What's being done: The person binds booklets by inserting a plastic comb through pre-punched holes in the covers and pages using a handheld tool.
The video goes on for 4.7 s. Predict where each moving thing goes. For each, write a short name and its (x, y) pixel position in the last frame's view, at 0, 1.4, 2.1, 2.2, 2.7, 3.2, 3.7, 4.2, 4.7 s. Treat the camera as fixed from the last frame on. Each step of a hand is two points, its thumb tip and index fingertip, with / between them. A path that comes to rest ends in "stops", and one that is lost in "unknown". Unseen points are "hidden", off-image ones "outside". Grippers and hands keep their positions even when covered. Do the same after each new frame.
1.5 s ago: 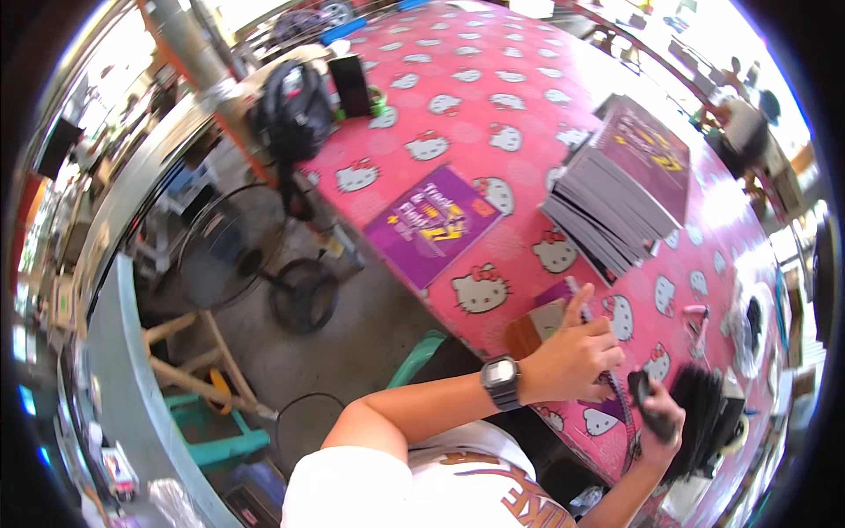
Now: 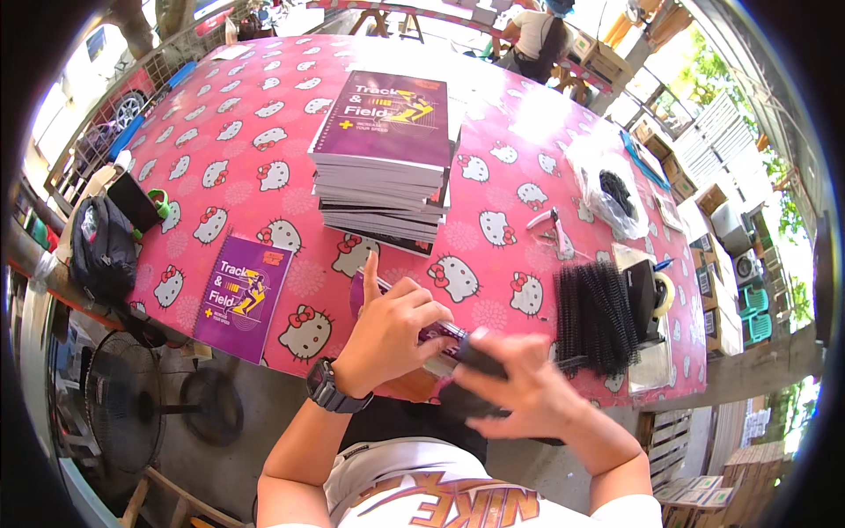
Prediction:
black rubber hand tool: (478, 362) (451, 312) (440, 295) (458, 308) (437, 298) (472, 297) stops
purple Track & Field booklet: (425, 338) (418, 339) (432, 341) (435, 346) (445, 347) (486, 349) (466, 362) (440, 360) (237, 296)
black plastic binding coil: (456, 338) (472, 365) (460, 344) (470, 352) (474, 352) (490, 337) (483, 347) (456, 327) hidden
left hand: (443, 336)/(443, 322) (398, 319)/(352, 266) (384, 305)/(372, 271) (385, 307)/(374, 273) (402, 314)/(399, 281) (467, 341)/(468, 318) (466, 349)/(467, 330) (405, 326)/(397, 311) (295, 269)/(269, 239)
right hand: (485, 405)/(471, 366) (481, 343)/(455, 318) (460, 323)/(439, 303) (473, 331)/(443, 307) (464, 324)/(439, 297) (489, 351)/(494, 316) (474, 356)/(487, 334) (483, 368)/(504, 298) (442, 371)/(453, 322)

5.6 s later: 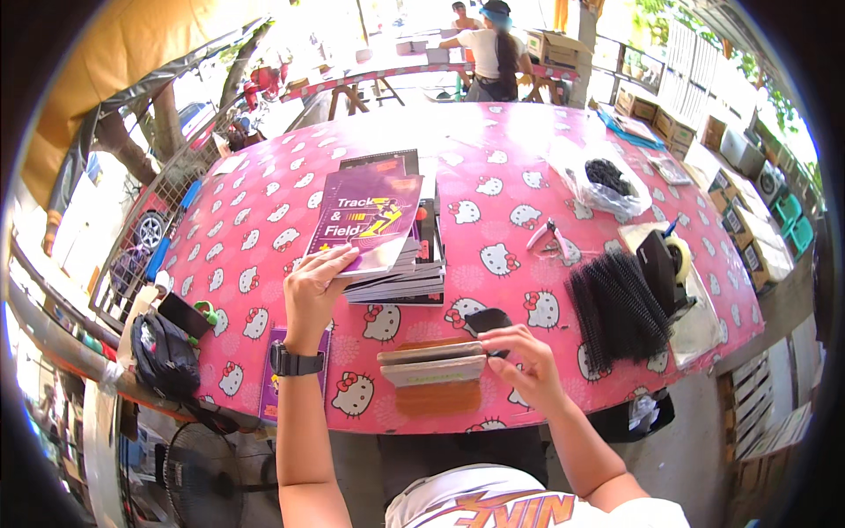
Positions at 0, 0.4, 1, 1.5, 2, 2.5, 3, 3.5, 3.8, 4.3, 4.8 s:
black rubber hand tool: (488, 326) (488, 326) (488, 326) (488, 326) (488, 326) (488, 326) (488, 326) (488, 326) (488, 326) (486, 346) (497, 355)
purple Track & Field booklet: (364, 222) (356, 207) (440, 325) (460, 356) (415, 364) (418, 369) (412, 362) (407, 362) (402, 359) (394, 363) (404, 359)
black plastic binding coil: hidden hidden hidden hidden hidden (569, 305) (515, 371) (503, 384) (503, 388) (505, 387) (517, 393)
left hand: (352, 271)/(351, 246) (316, 258)/(314, 247) (355, 343)/(349, 328) (370, 363)/(369, 353) (342, 349)/(344, 324) (367, 349)/(344, 328) (498, 380)/(482, 355) (490, 378)/(477, 341) (485, 395)/(484, 353) (483, 390)/(485, 379) (485, 392)/(479, 365)
right hand: (488, 364)/(484, 344) (495, 341)/(478, 330) (509, 336)/(506, 318) (506, 362)/(500, 346) (556, 323)/(565, 308) (569, 320)/(572, 309) (523, 378)/(509, 357) (498, 390)/(489, 374) (495, 389)/(487, 364) (501, 371)/(476, 333) (513, 361)/(489, 352)

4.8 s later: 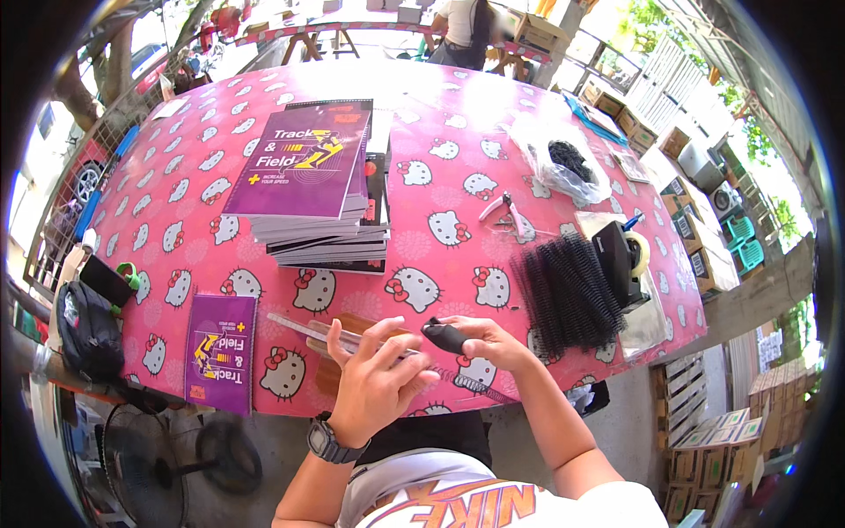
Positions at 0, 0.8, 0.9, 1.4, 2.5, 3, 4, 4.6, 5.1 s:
black rubber hand tool: (446, 338) (438, 359) (443, 339) (459, 373) (459, 311) (453, 341) (445, 328) (442, 337) (433, 338)
purple Track & Field booklet: (346, 342) (367, 351) (367, 351) (373, 362) (391, 354) stops
black plastic binding coil: (473, 384) (468, 380) (462, 380) (451, 387) (484, 385) (474, 378) (467, 375) (457, 371) (454, 372)
left hand: (436, 380)/(430, 351) (394, 366)/(382, 352) (378, 358)/(358, 342) (411, 376)/(399, 356) (439, 371)/(434, 350) (416, 370)/(397, 354) (403, 362)/(393, 346) (391, 354)/(388, 347) (376, 338)/(382, 337)
right hand: (467, 347)/(437, 333) (457, 386)/(440, 360) (460, 362)/(446, 339) (484, 373)/(470, 359) (450, 326)/(461, 303) (478, 360)/(448, 344) (477, 330)/(437, 327) (477, 338)/(431, 336) (469, 339)/(422, 336)

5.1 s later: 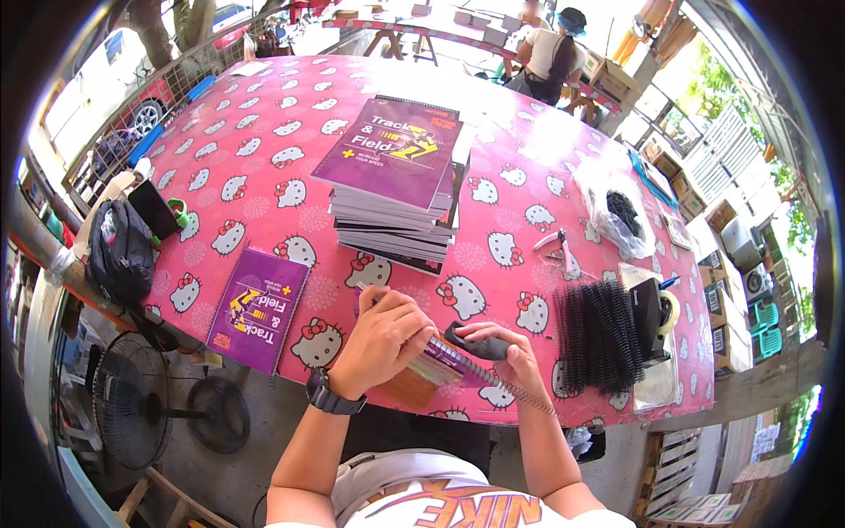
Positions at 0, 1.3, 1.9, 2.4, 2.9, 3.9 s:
black rubber hand tool: (477, 343) (478, 334) (457, 319) (459, 307) stops
purple Track & Field booklet: (436, 354) (449, 351) (456, 360) (474, 358) (467, 368) (253, 306)
black plastic binding coil: (491, 378) (487, 370) (485, 368) (498, 354) (479, 352) (290, 319)
left hand: (428, 329)/(432, 330) (405, 322)/(396, 292) (416, 328)/(411, 298) (468, 347)/(472, 332) (471, 357)/(467, 341) (208, 331)/(199, 336)
right hand: (515, 349)/(468, 339) (488, 333)/(464, 326) (484, 324)/(454, 316) (483, 364)/(489, 335) (473, 361)/(488, 348) (464, 366)/(475, 325)

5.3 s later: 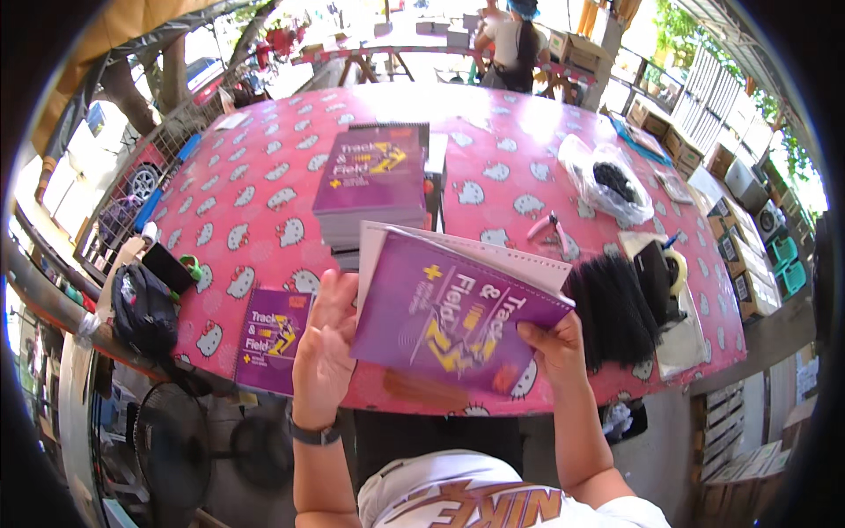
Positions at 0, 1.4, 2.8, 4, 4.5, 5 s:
purple Track & Field booklet: (456, 314) (425, 347) stops
thick bunch of purple booklets: (374, 182) (364, 184) (338, 187) (302, 220) (273, 205) (364, 162)
small bunch of purple booklets: hidden hidden (421, 191) (434, 190) (437, 199) (481, 194)
left hand: (353, 330)/(343, 292) (289, 214)/(289, 209) (279, 205)/(296, 207) (261, 269)/(253, 254) (209, 237)/(238, 215) (266, 178)/(291, 158)
right hand: (516, 327)/(516, 305) (438, 267)/(429, 243) (397, 222)/(391, 235) (439, 205)/(440, 219) (447, 171)/(448, 174) (452, 145)/(470, 142)

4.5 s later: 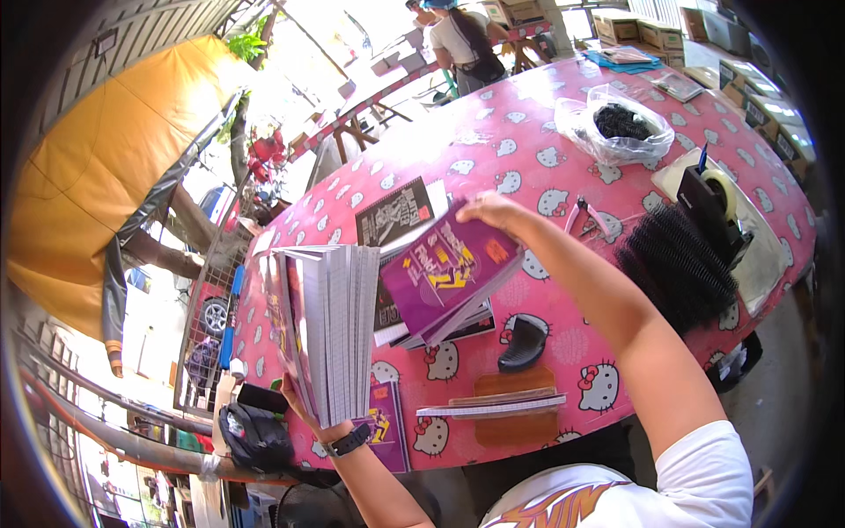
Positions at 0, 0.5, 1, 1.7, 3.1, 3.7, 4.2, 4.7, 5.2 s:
thick bunch of purple booklets: (321, 330) (375, 262) (393, 256) (403, 254) (426, 248) stops
small bunch of purple booklets: (449, 271) (483, 252) stops
purple booklet section: hidden hidden (442, 245) (532, 151) (487, 403) (490, 403) (493, 392) (486, 395) (484, 401)
black plastic binding coil: hidden hidden hidden hidden hidden (624, 276) (606, 308) (594, 392) (578, 408)
left hand: (283, 373)/(300, 343) (304, 312)/(316, 283) (337, 281)/(353, 265) (367, 272)/(378, 266) (420, 417)/(423, 388) (441, 415)/(394, 395) (571, 398)/(554, 380) (557, 408)/(558, 402) (562, 416)/(564, 407)
right hand: (461, 215)/(466, 214) (451, 191)/(468, 173) (449, 206)/(449, 199) (545, 65)/(544, 54) (555, 401)/(534, 380) (619, 296)/(625, 280) (616, 332)/(601, 319) (591, 395)/(573, 390) (579, 411)/(553, 381)

